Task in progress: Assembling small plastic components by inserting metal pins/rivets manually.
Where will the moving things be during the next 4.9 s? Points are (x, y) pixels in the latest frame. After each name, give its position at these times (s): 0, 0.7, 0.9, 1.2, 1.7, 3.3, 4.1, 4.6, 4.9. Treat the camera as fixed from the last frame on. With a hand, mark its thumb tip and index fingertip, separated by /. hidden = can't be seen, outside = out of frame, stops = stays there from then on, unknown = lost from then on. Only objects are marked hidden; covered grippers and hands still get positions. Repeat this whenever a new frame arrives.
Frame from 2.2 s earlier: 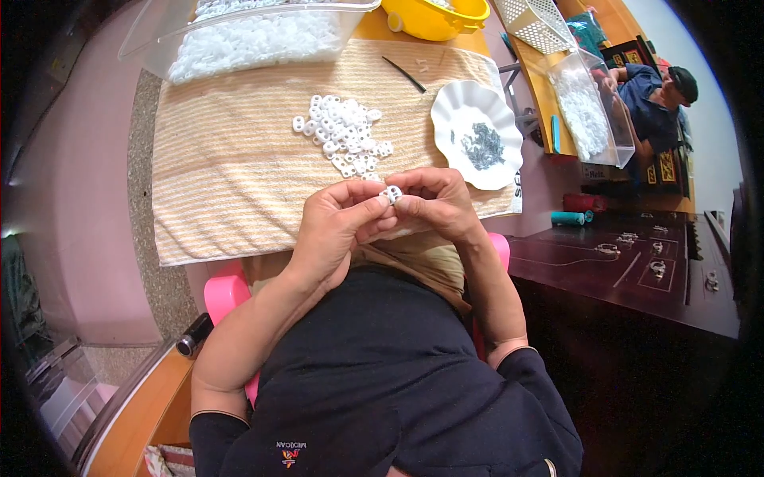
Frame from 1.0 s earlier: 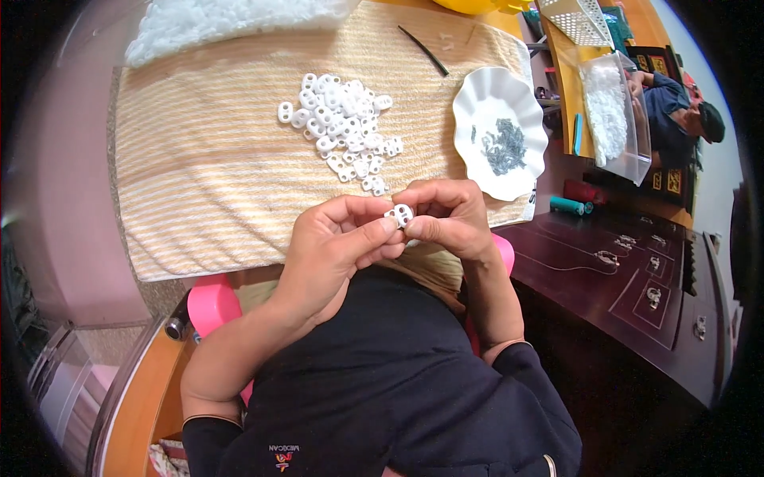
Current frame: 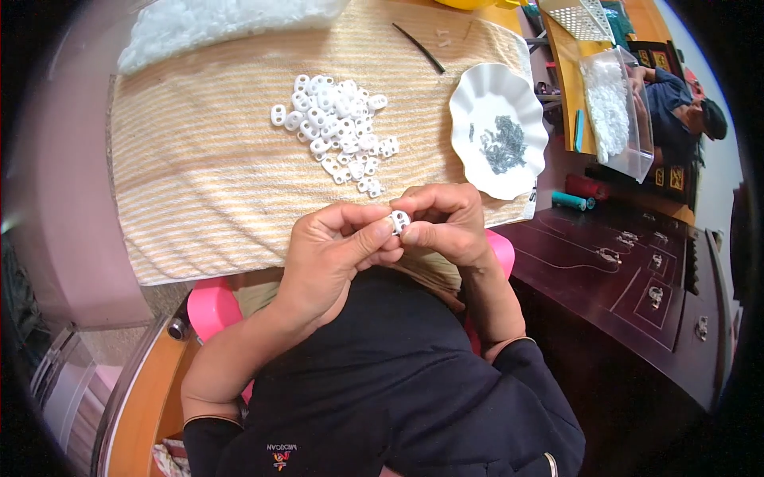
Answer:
white plastic cord lock housing: (400, 219) (408, 229) (406, 235) (405, 234) (398, 224) (401, 231) (403, 231) (399, 227) (398, 223)
white plastic cord lock plunger: (393, 222) (400, 229) (400, 236) hidden hidden hidden hidden hidden hidden
left hand: (383, 222)/(391, 214) (395, 230)/(391, 229) (397, 234)/(392, 234) (398, 237)/(392, 236) (392, 229)/(389, 227) (394, 236)/(385, 231) (395, 236)/(382, 238) (394, 232)/(382, 232) (391, 228)/(383, 230)
right hand: (405, 236)/(394, 206) (412, 244)/(401, 210) (409, 250)/(400, 217) (407, 253)/(398, 222) (396, 235)/(385, 203) (398, 245)/(386, 214) (399, 246)/(389, 218) (399, 243)/(387, 214) (396, 238)/(384, 210)

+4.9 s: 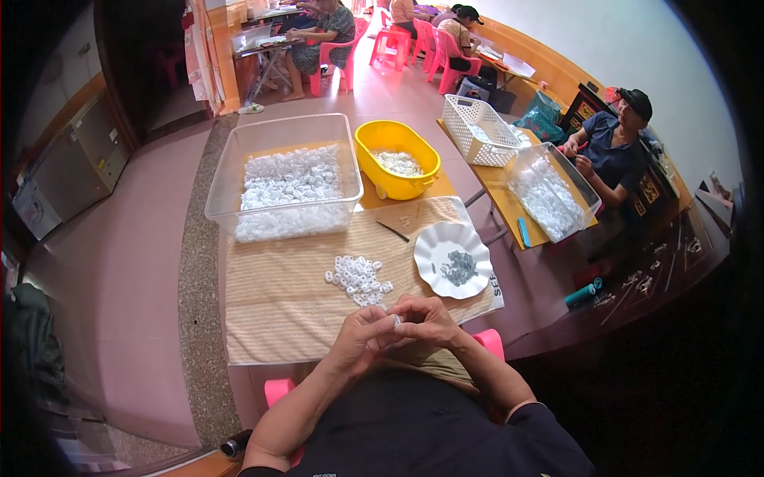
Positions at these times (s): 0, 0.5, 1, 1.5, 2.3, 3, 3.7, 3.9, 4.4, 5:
white plastic cord lock housing: (395, 318) (397, 318) (397, 318) (396, 318) (396, 317) (396, 316) (396, 315) (398, 311) (410, 285) (440, 160)
right hand: (397, 328)/(388, 315) (397, 326)/(388, 313) (397, 326)/(389, 313) (395, 327)/(387, 312) (395, 327)/(386, 312) (395, 325)/(387, 312) (396, 324)/(393, 311) (398, 321)/(396, 306) (412, 295)/(410, 281) (435, 165)/(439, 153)

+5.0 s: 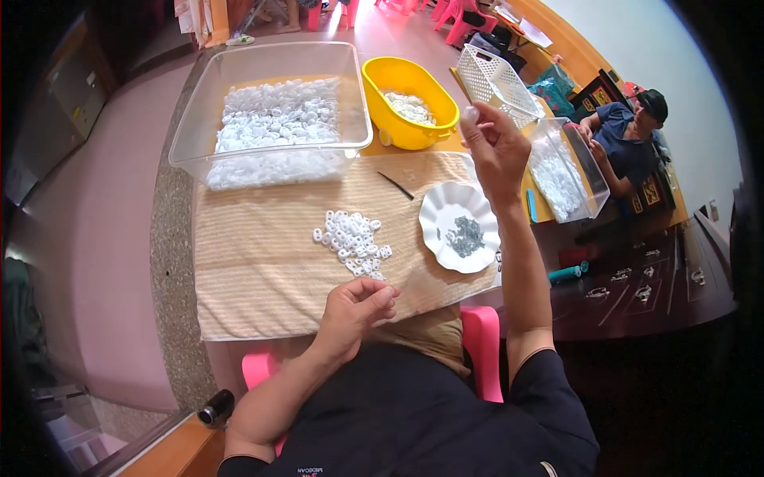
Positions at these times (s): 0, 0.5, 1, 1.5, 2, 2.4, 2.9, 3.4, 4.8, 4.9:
white plastic cord lock plunger: hidden hidden hidden hidden hidden (381, 272) (386, 286) (393, 293) stops
left hand: (389, 291)/(391, 290) (386, 288)/(388, 287) (387, 290)/(390, 289) (387, 289)/(390, 287) (388, 289)/(389, 286) (377, 282)/(377, 275) (380, 284)/(382, 284) (386, 289)/(385, 287) stops
right hand: (464, 119)/(471, 106) (439, 117)/(441, 105) (417, 193)/(415, 184) (395, 250)/(390, 241) (396, 257)/(396, 249) (390, 271)/(384, 263) (390, 294)/(387, 281) (447, 237)/(444, 228) (452, 240)/(446, 233) (447, 243)/(444, 238)

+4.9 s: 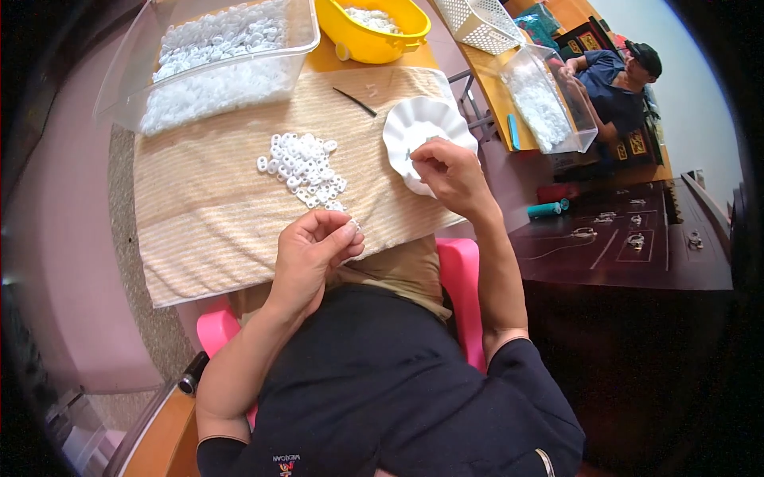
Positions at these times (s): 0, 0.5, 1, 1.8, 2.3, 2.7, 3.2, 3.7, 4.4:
white plastic cord lock plunger: (356, 225) (352, 219) (353, 222) (351, 222) (350, 221) (350, 221) (347, 218) (342, 214) (340, 212)
small metal spring: (409, 154) (357, 214) (358, 221) (356, 223) (356, 221) (355, 220) (355, 218) hidden hidden
right hand: (420, 164)/(416, 159) (367, 217)/(361, 213) (367, 218)/(362, 218) (361, 222)/(358, 224) (358, 222)/(356, 227) (361, 216)/(357, 222) (361, 214)/(354, 217) (344, 177)/(341, 162) (357, 171)/(353, 167)

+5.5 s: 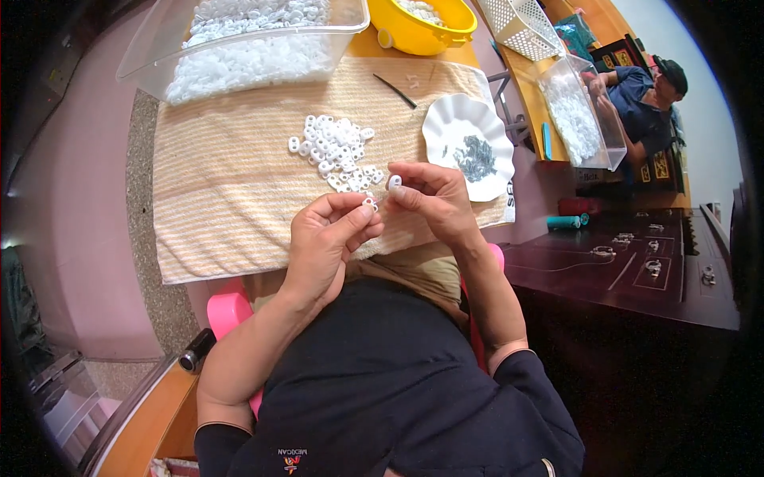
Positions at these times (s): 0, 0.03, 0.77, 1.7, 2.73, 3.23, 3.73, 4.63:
white plastic cord lock housing: (395, 182) (395, 183) hidden (397, 189) (386, 201) (386, 206) stops
right hand: (398, 188)/(389, 168) (397, 189)/(389, 169) (416, 190)/(408, 181) (401, 198)/(399, 180) (392, 212)/(381, 191) (392, 215)/(379, 193) (392, 220)/(378, 200) (393, 222)/(380, 201)

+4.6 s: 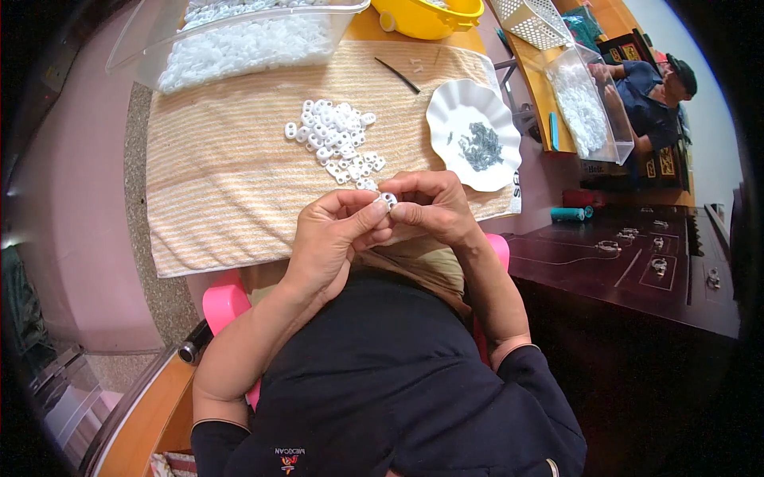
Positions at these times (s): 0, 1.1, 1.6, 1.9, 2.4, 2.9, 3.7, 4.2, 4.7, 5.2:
left hand: (377, 205)/(378, 198) (385, 215)/(379, 214) (382, 208)/(376, 209) (377, 202)/(378, 207) (376, 201)/(380, 204) (379, 203)/(384, 208) (373, 200)/(376, 204) (374, 197)/(379, 200) unknown
right hand: (394, 211)/(381, 190) (398, 227)/(384, 202) (392, 226)/(379, 194) (391, 227)/(382, 193) (390, 223)/(383, 192) (390, 222)/(382, 197) (389, 218)/(381, 193) (386, 213)/(379, 190) stops

